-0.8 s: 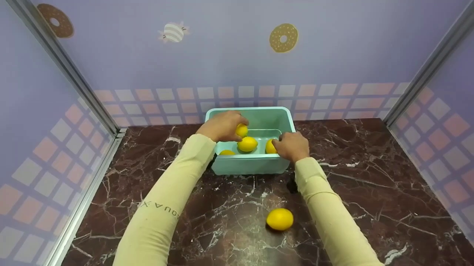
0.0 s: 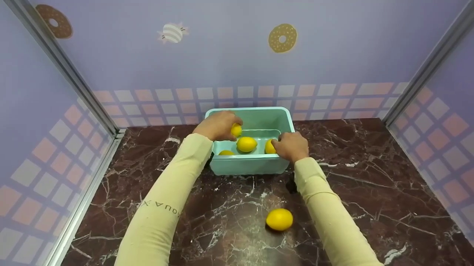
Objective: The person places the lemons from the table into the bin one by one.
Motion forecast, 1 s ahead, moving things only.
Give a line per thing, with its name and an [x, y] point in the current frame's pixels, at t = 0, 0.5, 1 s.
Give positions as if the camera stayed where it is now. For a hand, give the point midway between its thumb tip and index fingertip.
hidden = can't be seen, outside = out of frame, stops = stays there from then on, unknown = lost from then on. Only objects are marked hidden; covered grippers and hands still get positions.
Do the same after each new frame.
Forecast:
yellow lemon: [236, 131] [234, 130] [236, 144]

